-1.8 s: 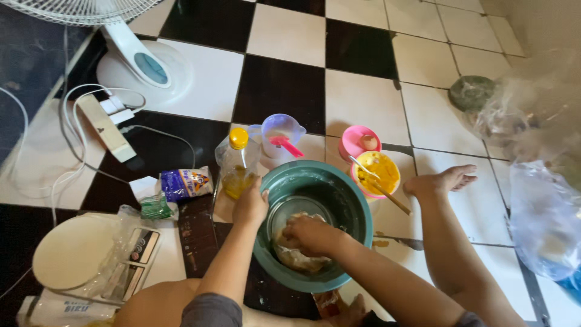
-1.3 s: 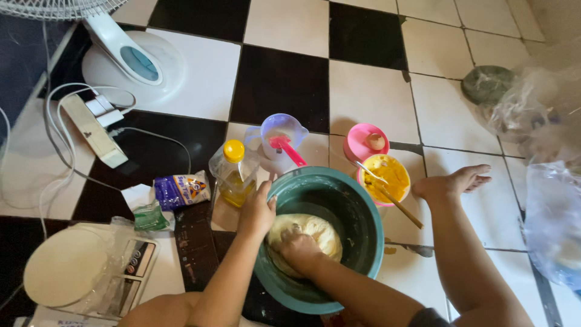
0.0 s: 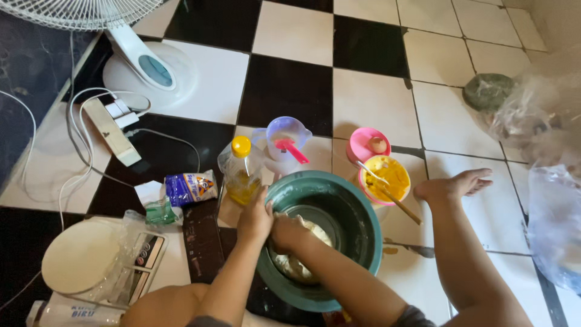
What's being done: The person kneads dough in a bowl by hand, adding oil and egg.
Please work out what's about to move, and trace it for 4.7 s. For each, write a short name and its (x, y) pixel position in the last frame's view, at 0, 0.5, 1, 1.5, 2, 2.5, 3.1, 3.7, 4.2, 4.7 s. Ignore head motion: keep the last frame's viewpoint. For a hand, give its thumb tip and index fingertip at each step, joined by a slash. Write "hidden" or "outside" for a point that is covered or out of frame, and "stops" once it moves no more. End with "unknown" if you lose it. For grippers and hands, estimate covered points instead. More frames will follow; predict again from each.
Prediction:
green plastic basin: (317, 241) (324, 244) (320, 237) (314, 236) (320, 227) (320, 230) (319, 230) (316, 241) (312, 242) (311, 247)
lump of dough: (301, 250) (311, 256) (302, 234) (305, 239) (300, 230) (301, 244) (298, 232) (298, 237) (293, 252) (292, 250)
left hand: (270, 201)/(265, 185) (281, 196)/(281, 180) (268, 205)/(263, 189) (265, 218)/(251, 206) (267, 201)/(258, 187) (272, 194)/(268, 178) (264, 212)/(255, 195) (263, 223)/(253, 204) (263, 203)/(265, 182) (268, 203)/(273, 181)
right hand: (272, 241)/(274, 232) (323, 272)/(307, 267) (286, 214)/(289, 212) (330, 208)/(316, 206) (280, 209)/(283, 195) (306, 266)/(297, 262) (288, 219)/(288, 208) (307, 198)/(314, 208) (280, 249)/(271, 232) (293, 281)/(279, 263)

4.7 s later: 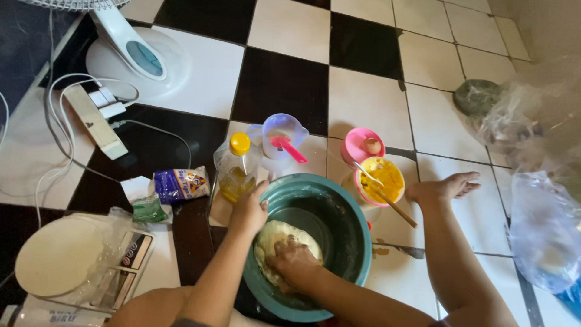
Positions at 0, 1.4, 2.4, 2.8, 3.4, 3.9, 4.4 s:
green plastic basin: (307, 247) (301, 235) (300, 246) stops
lump of dough: (286, 250) (285, 248) (304, 257) (305, 260) (310, 256) (296, 243) (301, 251)
left hand: (262, 202)/(268, 179) (244, 212)/(238, 192) (301, 256)/(282, 221) (288, 223)/(271, 208) (306, 258)/(287, 227) (297, 268)/(286, 234) (296, 262)/(283, 224)
right hand: (287, 281)/(272, 263) (260, 239)/(259, 230) (312, 262)/(302, 221) (308, 250)/(305, 218) (318, 224)/(305, 197) (288, 233)/(292, 213) (313, 218)/(307, 212)

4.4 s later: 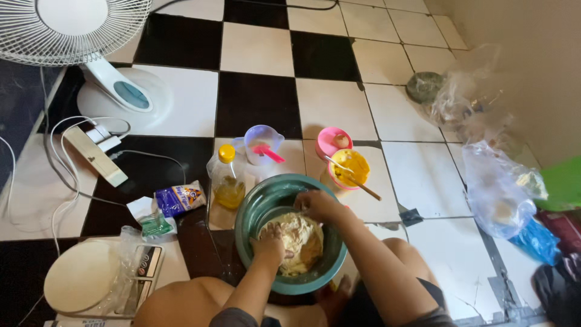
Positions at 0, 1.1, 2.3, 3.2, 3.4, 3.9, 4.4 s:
clear plastic oil bottle: (228, 182) (228, 182) (243, 181) (264, 186) (282, 189) (317, 190) (315, 193)
yellow bottle cap: (226, 153) (226, 153) (281, 224) (283, 229) stops
left hand: (293, 253)/(278, 224) (278, 225)/(273, 210) (253, 197)/(233, 171) (277, 208)/(244, 181) (258, 201)/(252, 181) (244, 220)/(259, 206) (250, 222)/(263, 210)
right hand: (302, 214)/(297, 209) (282, 209)/(280, 208) (278, 231)/(277, 218) (260, 202)/(276, 171) (286, 203)/(299, 168) (318, 210)/(305, 188) (313, 206)/(304, 195)

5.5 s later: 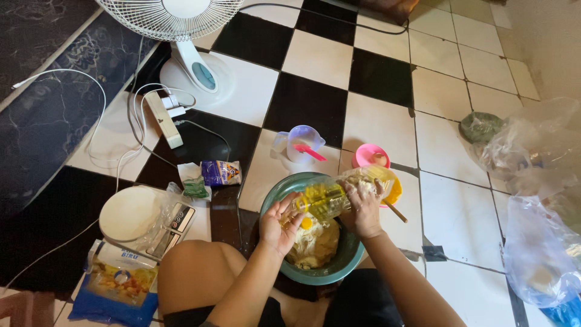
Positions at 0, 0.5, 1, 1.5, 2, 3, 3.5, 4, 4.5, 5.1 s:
clear plastic oil bottle: (340, 194) (309, 146) (265, 161) stops
yellow bottle cap: (306, 223) (306, 223) (306, 223) (306, 223) (307, 223) (321, 211) (308, 215) (309, 214) (323, 204) (325, 207)
left hand: (277, 201)/(292, 192) (273, 204)/(290, 200) (276, 212)/(293, 210) (281, 200)/(299, 198) (284, 198)/(301, 194) (287, 192)/(303, 184) (295, 186)/(312, 179) (309, 195)/(326, 177) (312, 194)/(317, 183) (321, 205)/(318, 198)
right hand: (347, 204)/(339, 183) (299, 158)/(325, 135) (261, 171)/(269, 146) (317, 187)/(316, 185) (316, 218)/(310, 208) (314, 224)/(322, 206) (308, 226)/(314, 217) (307, 225)/(320, 217) (320, 215)/(334, 206) (318, 217)/(329, 197)

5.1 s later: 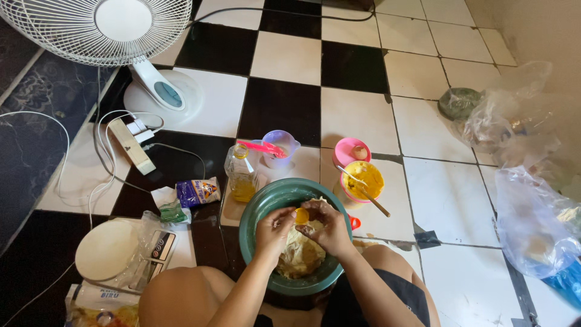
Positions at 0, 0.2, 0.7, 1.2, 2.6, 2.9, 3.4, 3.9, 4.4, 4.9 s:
yellow bottle cap: (300, 216) (304, 216) (333, 175) (362, 140) (342, 158) (344, 151) stops
left hand: (297, 215)/(294, 207) (299, 211)/(297, 204) (316, 174)/(323, 178) (361, 167)/(369, 170) (363, 149)/(371, 150) (362, 155)/(370, 157) (297, 192)/(303, 192) (280, 201)/(295, 195) (290, 197)/(298, 192) (288, 222)/(283, 226)
right hand: (295, 228)/(303, 205) (300, 226)/(302, 204) (327, 186)/(332, 167) (361, 149)/(364, 135) (347, 165)/(339, 156) (358, 145)/(356, 137) (300, 217)/(298, 208) (281, 217)/(283, 212) (292, 207)/(291, 219) (300, 220)/(302, 217)

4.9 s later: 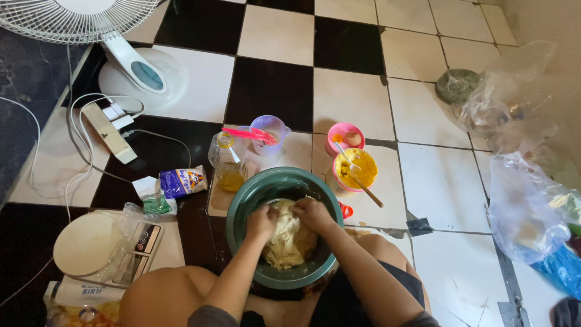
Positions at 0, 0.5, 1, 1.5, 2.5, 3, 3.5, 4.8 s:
left hand: (279, 212)/(274, 215) (291, 246)/(278, 205) (276, 229)/(276, 212) (294, 246)/(285, 215) (287, 242)/(281, 213) (283, 199)/(290, 210) (306, 219)/(295, 216) (283, 215)/(282, 209)
right hand: (291, 210)/(294, 207) (286, 235)/(283, 203) (285, 232)/(287, 210) (303, 220)/(283, 213) (296, 234)/(287, 227) (326, 189)/(292, 187) (328, 193)/(289, 193) (329, 192)/(290, 199)

